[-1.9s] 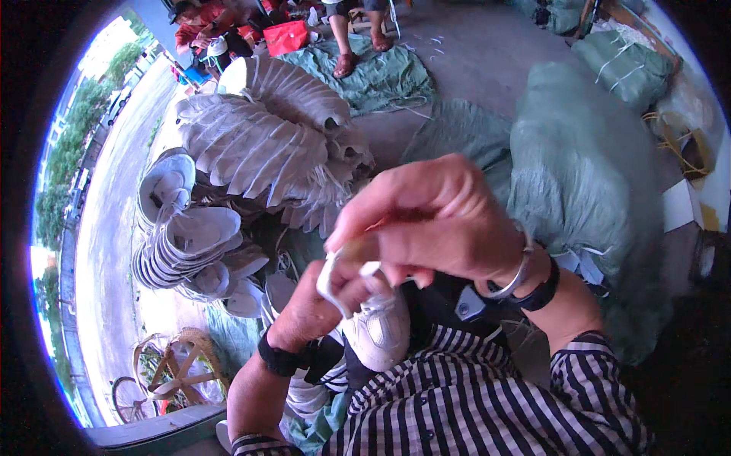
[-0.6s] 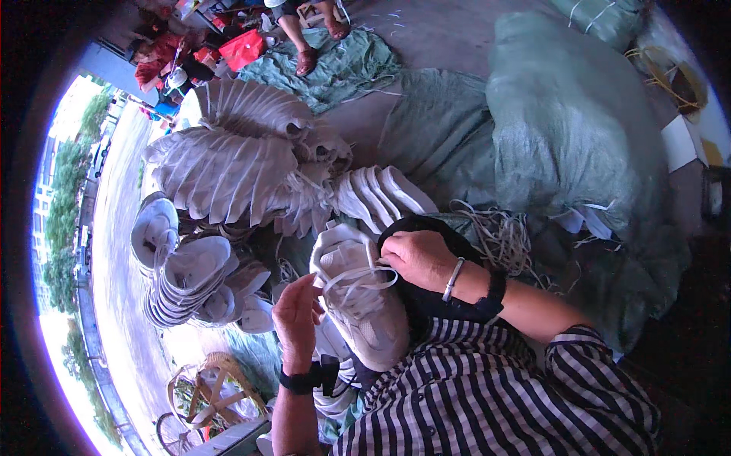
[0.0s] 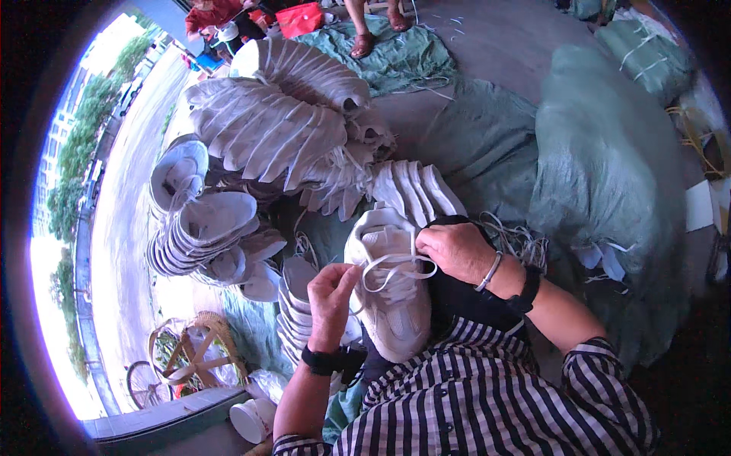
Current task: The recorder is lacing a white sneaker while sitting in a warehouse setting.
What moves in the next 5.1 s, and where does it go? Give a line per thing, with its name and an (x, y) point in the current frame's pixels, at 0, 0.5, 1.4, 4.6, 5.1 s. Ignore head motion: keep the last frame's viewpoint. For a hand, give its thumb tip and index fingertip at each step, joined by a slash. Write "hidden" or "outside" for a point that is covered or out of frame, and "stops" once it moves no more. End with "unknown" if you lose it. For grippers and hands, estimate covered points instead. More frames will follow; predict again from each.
white sneaker upper: (389, 285) (390, 286) (394, 290) (325, 285) hidden
white shoelace: (394, 269) (394, 267) (396, 268) (305, 261) hidden
left hand: (354, 268)/(356, 271) (362, 258)/(365, 266) (366, 258)/(363, 266) (304, 269)/(322, 265) (338, 238)/(352, 239)
right hand: (422, 250)/(422, 246) (424, 247)/(421, 246) (383, 254)/(378, 248) (400, 201)/(383, 192) (373, 206)/(368, 203)

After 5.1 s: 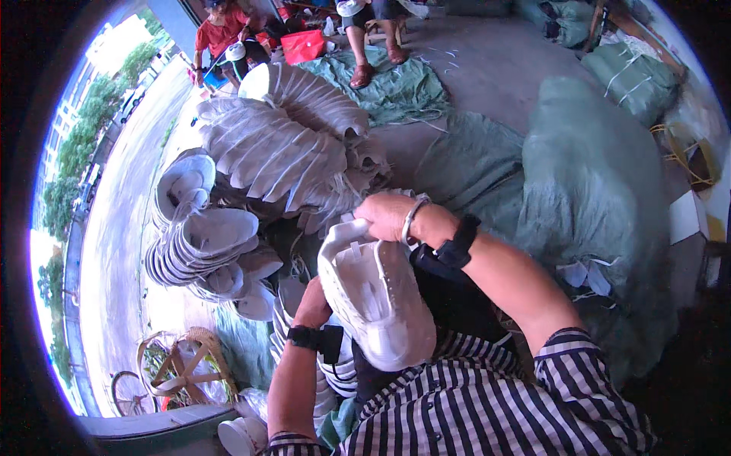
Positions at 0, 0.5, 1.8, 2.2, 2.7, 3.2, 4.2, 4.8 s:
white sneaker upper: (375, 296) (380, 301) (384, 309) (397, 300) (396, 298) (394, 305) (391, 286) (388, 293)
white shoelace: hidden hidden hidden hidden (508, 349) (459, 327) (428, 342) (414, 328)
left hand: (335, 259)/(348, 262) (339, 278)/(345, 269) (384, 303)/(357, 261) (405, 314)/(370, 261) (401, 315)/(388, 275) (413, 347)/(413, 320) (443, 350)/(440, 314) (406, 337)/(405, 327)
right hand: (370, 230)/(365, 227) (387, 235)/(380, 232) (400, 259)/(400, 255) (409, 268)/(415, 255) (523, 359)/(521, 346) (482, 349)/(477, 353) (444, 343)/(446, 347) (423, 322)/(418, 325)

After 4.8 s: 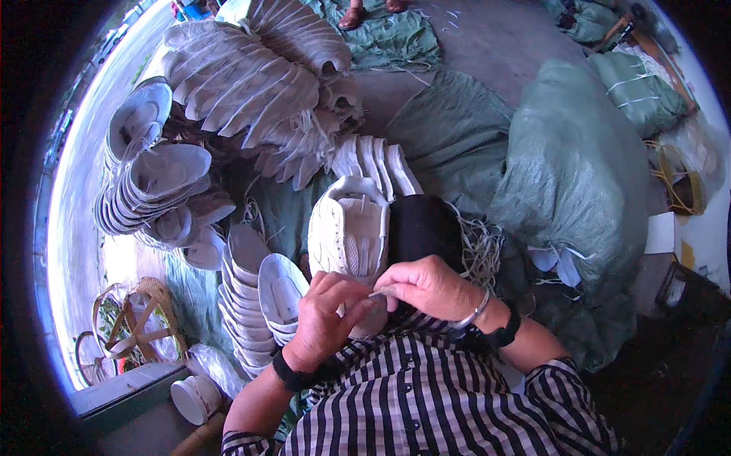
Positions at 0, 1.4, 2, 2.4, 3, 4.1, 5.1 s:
white shoelace: (376, 295) (376, 270) (382, 268) (393, 264) (353, 290) (368, 270) (378, 275)
left hand: (366, 304)/(365, 293) (352, 272)/(334, 270) (368, 280)/(371, 267) (350, 271)/(352, 254) (142, 288)/(155, 285) (196, 267)/(204, 251) (374, 269)/(362, 263)
right hand: (387, 289)/(381, 292) (377, 266)/(378, 265) (385, 265)/(388, 262) (399, 263)/(400, 259) (593, 211)/(577, 189) (513, 240)/(513, 205) (383, 277)/(386, 275)

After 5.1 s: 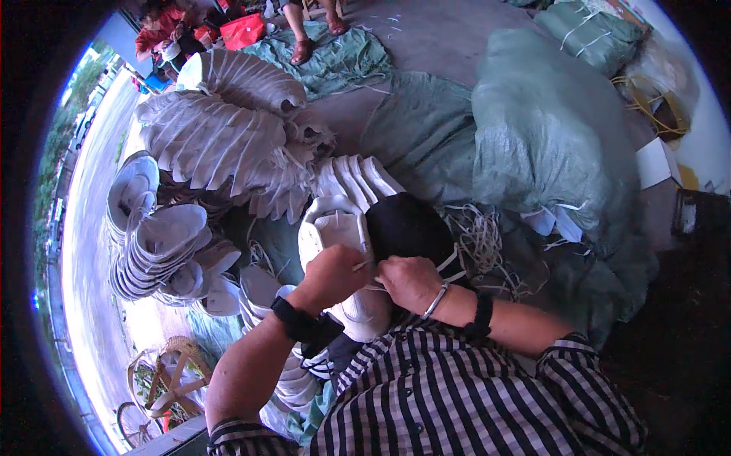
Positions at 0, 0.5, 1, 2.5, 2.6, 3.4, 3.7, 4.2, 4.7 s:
white shoelace: (375, 279) (375, 281) hidden (353, 256) (382, 257) (375, 278) (376, 276) (382, 281) (396, 261)
left hand: (369, 275)/(358, 273) (372, 280)/(362, 280) (334, 260)/(344, 260) (341, 251)/(338, 247) (330, 255)/(327, 248) (322, 296)/(325, 297) (343, 297)/(342, 300) (344, 297)/(347, 303) (347, 286)/(347, 294)
right hand: (379, 280)/(382, 278) (382, 285)/(376, 283) (381, 271)/(371, 265) (374, 251)/(373, 254) (401, 220)/(396, 227) (408, 264)/(411, 278) (347, 222)/(342, 236) (347, 264)/(361, 283) (345, 270)/(358, 289)

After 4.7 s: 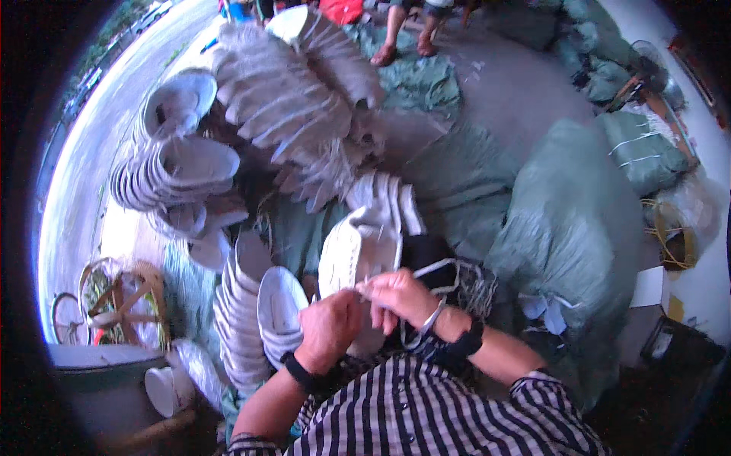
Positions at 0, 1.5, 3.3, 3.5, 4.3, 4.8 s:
white shoelace: (411, 296) (364, 265) hidden (573, 215) (388, 282) (389, 283)
left hand: (356, 300)/(352, 307) (354, 298)/(346, 293) (397, 274)/(409, 243) (413, 270)/(418, 274) (340, 309)/(345, 300) (364, 306)/(363, 289)
right hand: (363, 286)/(366, 307) (371, 249)/(374, 248) unknown

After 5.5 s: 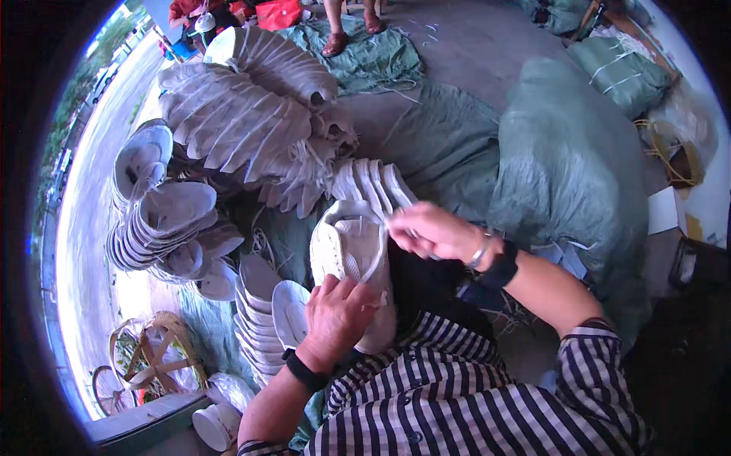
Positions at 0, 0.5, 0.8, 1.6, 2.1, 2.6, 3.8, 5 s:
white shoelace: (380, 251) (368, 214) (372, 253) (392, 279) (358, 291) (367, 285) (402, 288) (396, 286)
left hand: (371, 305)/(367, 299) (360, 322)/(347, 309) (338, 295)/(336, 286) (330, 273)/(338, 274) (136, 302)/(139, 311) (202, 287)/(207, 292) (331, 289)/(337, 295) (344, 287)/(336, 292)
right hand: (394, 210)/(401, 229) (374, 128)/(381, 151) (382, 229)/(403, 213) (461, 279)/(472, 269) (542, 264)/(542, 266) (410, 242)/(406, 240) outside (429, 324)/(419, 321)

